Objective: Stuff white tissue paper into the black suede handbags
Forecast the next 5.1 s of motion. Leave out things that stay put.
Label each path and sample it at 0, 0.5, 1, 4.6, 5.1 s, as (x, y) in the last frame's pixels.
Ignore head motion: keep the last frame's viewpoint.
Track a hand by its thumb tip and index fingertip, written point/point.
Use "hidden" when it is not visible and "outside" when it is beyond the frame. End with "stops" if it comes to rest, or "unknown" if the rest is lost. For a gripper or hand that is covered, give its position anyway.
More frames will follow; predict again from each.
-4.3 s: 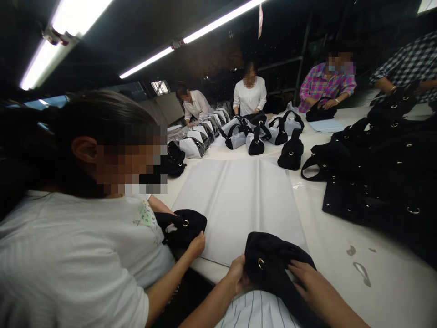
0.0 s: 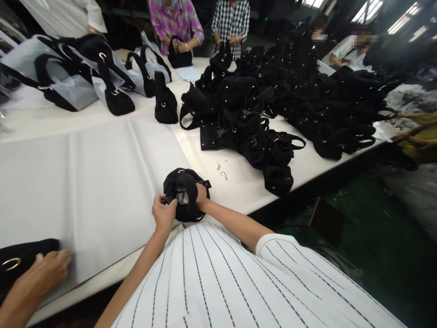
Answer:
black suede handbag with gold ring: (186, 194) (188, 192) (186, 194) (179, 208) (178, 223)
left hand: (176, 199)/(170, 197) (180, 195)/(180, 191) (183, 199)/(184, 203) unknown

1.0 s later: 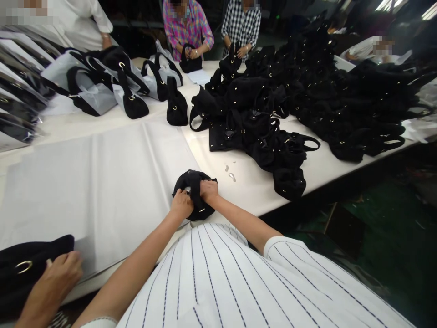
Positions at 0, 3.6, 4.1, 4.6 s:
black suede handbag with gold ring: (195, 195) (188, 209) (187, 223) (212, 205)

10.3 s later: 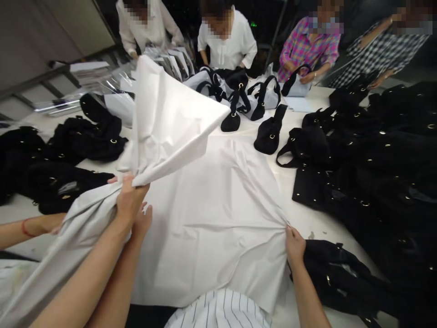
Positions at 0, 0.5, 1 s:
right hand: (286, 226)/(284, 226) (274, 220)/(272, 218) (241, 225)/(235, 215)

